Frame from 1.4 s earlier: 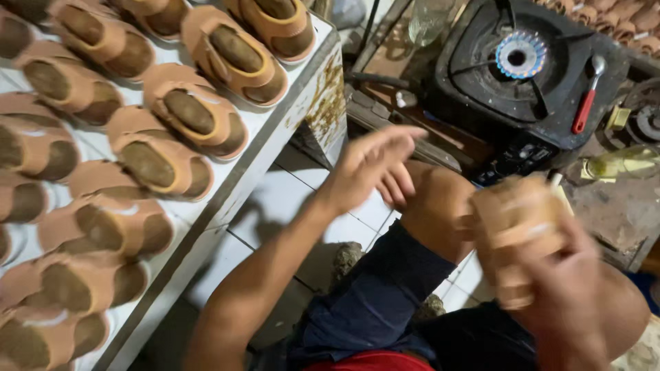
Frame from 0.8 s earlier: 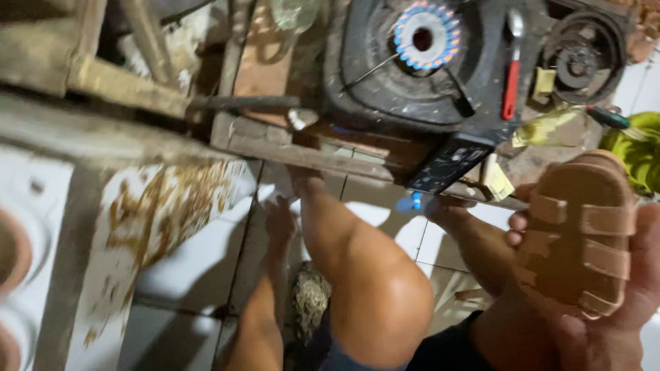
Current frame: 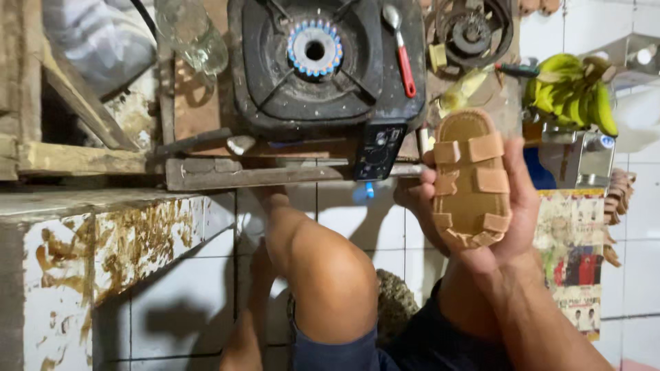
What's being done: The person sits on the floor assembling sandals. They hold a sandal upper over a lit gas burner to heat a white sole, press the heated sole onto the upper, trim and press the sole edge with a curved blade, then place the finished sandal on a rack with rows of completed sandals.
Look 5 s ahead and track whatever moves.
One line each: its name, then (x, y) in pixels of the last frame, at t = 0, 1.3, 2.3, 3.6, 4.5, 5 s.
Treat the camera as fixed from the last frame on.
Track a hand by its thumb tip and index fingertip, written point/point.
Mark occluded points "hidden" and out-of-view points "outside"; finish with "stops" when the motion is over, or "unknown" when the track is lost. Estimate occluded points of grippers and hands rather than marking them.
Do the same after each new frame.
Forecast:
tan sandal upper on a wooden last: (470, 180) (423, 168) (425, 169) (334, 33) outside (324, 38)
white sandal sole: hidden (284, 25) (284, 27) (341, 250) (342, 209) (335, 195)
left hand: (267, 236)/(256, 228) (294, 52)/outside (297, 64)/outside (331, 214)/(340, 210) (293, 178)/(343, 162) (277, 165)/(333, 146)
right hand: (524, 138)/(454, 130) (466, 137)/(417, 126) (466, 145)/(416, 132) (327, 47)/(335, 15) outside (303, 20)/(331, 18)

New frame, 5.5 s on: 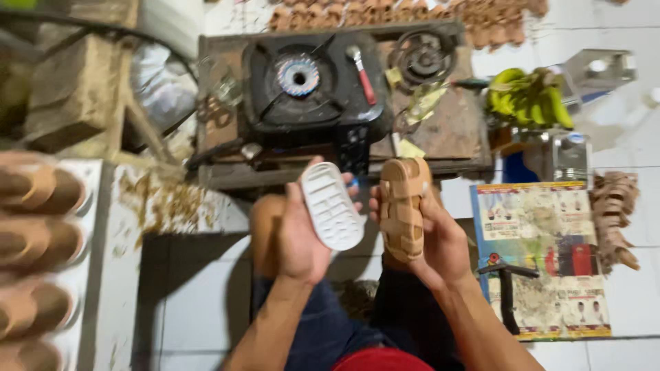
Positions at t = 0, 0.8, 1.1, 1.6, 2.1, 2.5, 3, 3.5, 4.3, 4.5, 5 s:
tan sandal upper on a wooden last: (403, 208) (362, 284) (353, 310) (351, 321) (349, 322) (358, 322) (362, 323) (396, 351) outside outside outside
white sandal sole: (331, 205) (339, 245) (331, 269) (328, 280) (325, 283) (330, 288) (334, 300) (389, 299) (380, 325) (379, 329) (386, 350)
left hand: (286, 184)/(322, 159) (313, 269)/(335, 230) (303, 300)/(329, 259) (298, 312)/(326, 269) (297, 315)/(323, 276) (303, 321)/(325, 283) (313, 343)/(325, 294) (361, 357)/(380, 295) (361, 334)/(379, 343) (356, 344)/(373, 336) outside/(386, 356)
right hand: (429, 199)/(393, 178) (342, 306)/(379, 261) (335, 332)/(374, 288) (333, 344)/(369, 298) (331, 343)/(367, 296) (338, 341)/(374, 290) (346, 351)/(368, 289) (406, 364)/(393, 358) (392, 369)/(398, 326) outside/(396, 334) outside/(400, 332)

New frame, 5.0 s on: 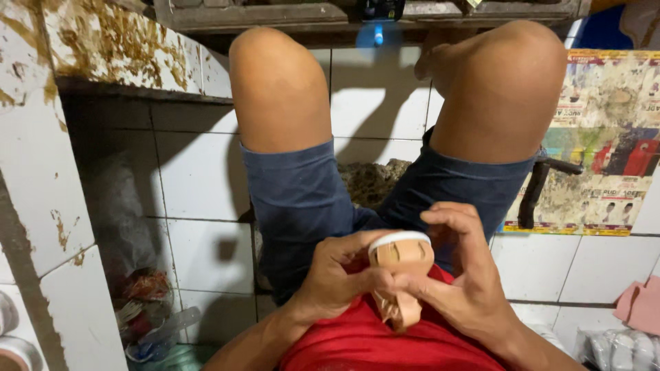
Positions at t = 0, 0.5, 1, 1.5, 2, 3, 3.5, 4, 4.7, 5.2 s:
tan sandal upper on a wooden last: (400, 276) (388, 187) (429, 52) (426, 77) (377, 184) (422, 221) (414, 184) (388, 161) (393, 159) (394, 151)
white sandal sole: (399, 237) (416, 176) (423, 84) (419, 101) (415, 168) (439, 178) (438, 153) (419, 154) (423, 154) (424, 147)
dark T-shaped cobbler's hammer with curved blade: (540, 174) (540, 174) (540, 174) (540, 174) (540, 174) (540, 174) (538, 180) (514, 132) (518, 163) (517, 207)
left hand: (382, 273)/(398, 242) (378, 176)/(380, 102) (445, 100)/(447, 20) (440, 114)/(436, 57) (359, 152)/(389, 103) (454, 245)/(458, 200) (455, 219)/(430, 133) (389, 151)/(406, 113) (386, 139)/(408, 106) (382, 134)/(401, 94)
right hand: (397, 278)/(421, 220) (393, 250)/(399, 181) (464, 104)/(488, 48) (442, 128)/(446, 109) (405, 243)/(415, 161) (480, 195)/(505, 145) (516, 168)/(525, 155) (453, 142)/(433, 123) (460, 182)/(438, 166) (461, 207)/(446, 186)

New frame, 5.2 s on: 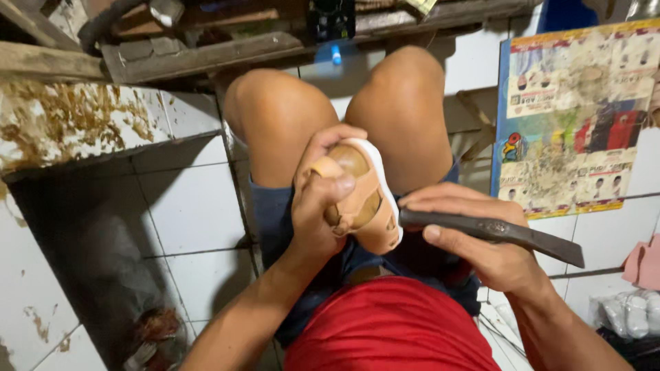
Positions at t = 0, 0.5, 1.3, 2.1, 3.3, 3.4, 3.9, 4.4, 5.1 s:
tan sandal upper on a wooden last: (356, 196) (361, 193) (383, 216) (359, 217) (356, 198) (353, 196) (352, 195) (355, 196) (357, 202)
white sandal sole: (385, 188) (384, 179) (401, 196) (390, 196) (387, 174) (385, 172) (377, 160) (380, 156) (386, 169)
dark T-shaped cobbler's hammer with curved blade: (489, 229) (491, 235) (496, 165) (484, 178) (483, 250) (482, 253) (475, 227) (487, 219) (496, 189)
left hand: (340, 184)/(355, 135) (323, 163)/(339, 131) (409, 247)/(395, 197) (363, 191)/(373, 180) (342, 165)/(364, 161) (345, 166)/(359, 159) (352, 174)/(360, 161) (364, 177)/(365, 164) (361, 176)/(364, 167)
right hand: (434, 236)/(417, 214) (457, 246)/(426, 222) (471, 179)/(432, 177) (437, 203)/(411, 184) (425, 237)/(416, 214) (421, 235)/(415, 210) (417, 219)/(407, 196) (421, 213)/(410, 189) (420, 198)/(406, 177)

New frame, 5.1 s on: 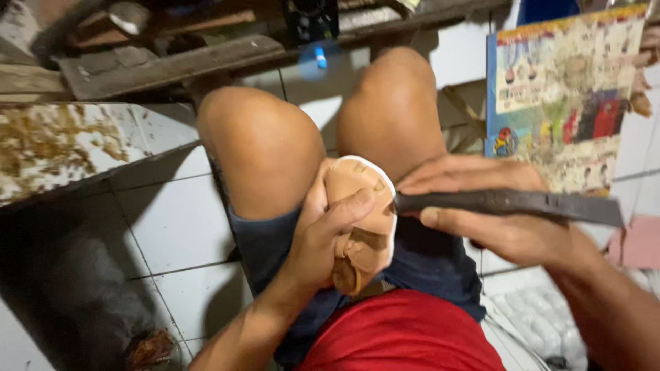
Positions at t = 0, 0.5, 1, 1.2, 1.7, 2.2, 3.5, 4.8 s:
tan sandal upper on a wooden last: (359, 223) (365, 220) (371, 227) (368, 230) (384, 223) (385, 220) (328, 148) (350, 191)
white sandal sole: (388, 185) (384, 180) (396, 192) (397, 199) (388, 194) (390, 191) (361, 122) (380, 177)
dark T-shaped cobbler's hammer with curved blade: (505, 203) (496, 198) (510, 182) (500, 191) (512, 181) (512, 184) (485, 221) (499, 217)
left hand: (363, 196)/(363, 183) (383, 218)/(367, 188) (391, 219)/(381, 196) (380, 216)/(377, 192) (410, 239)/(388, 209) (406, 240)/(390, 205) (353, 143)/(275, 96) (352, 185)/(336, 127)
right hand: (426, 215)/(410, 193) (442, 210)/(421, 192) (448, 222)/(421, 205) (441, 224)/(418, 203) (449, 214)/(425, 194) (442, 214)/(419, 195) (438, 213)/(422, 181) (434, 220)/(418, 197)

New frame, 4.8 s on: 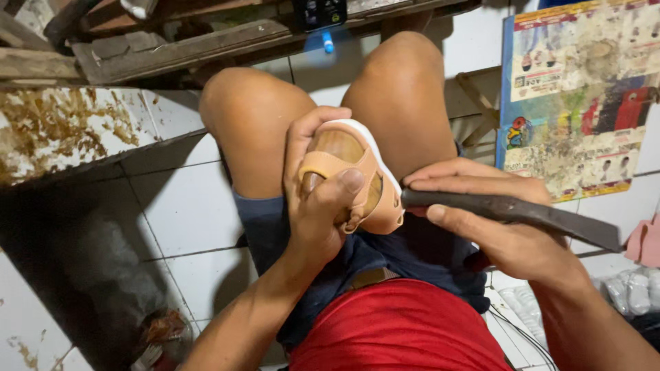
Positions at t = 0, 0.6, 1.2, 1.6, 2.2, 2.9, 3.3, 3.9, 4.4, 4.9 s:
tan sandal upper on a wooden last: (351, 178) (347, 181) (352, 190) (358, 186) (428, 205) (467, 183) (466, 213) (461, 262) (516, 72) (508, 108)
white sandal sole: (382, 165) (381, 163) (383, 163) (391, 172) (421, 153) (459, 138) (471, 168) (468, 219) (503, 147) (514, 141)
dark T-shaped cobbler's hammer with curved blade: (505, 208) (496, 159) (499, 179) (503, 170) (537, 118) (619, 184) stops
left hand: (352, 171)/(339, 113) (347, 176)/(356, 120) (347, 174)/(355, 120) (373, 188)/(372, 134) (451, 265)/(407, 129) (502, 241)/(472, 101) (499, 280)/(502, 150) (494, 321)/(493, 223) (511, 172)/(530, 80) (509, 189)/(533, 102)
right hand: (438, 210)/(422, 186) (425, 189)/(398, 170) (431, 197)/(405, 175) (427, 180)/(407, 157) (538, 106)/(550, 81) (460, 242)/(523, 174) (451, 268)/(519, 138) (459, 319)/(460, 188) (516, 211)/(650, 81) (501, 159)/(509, 79)

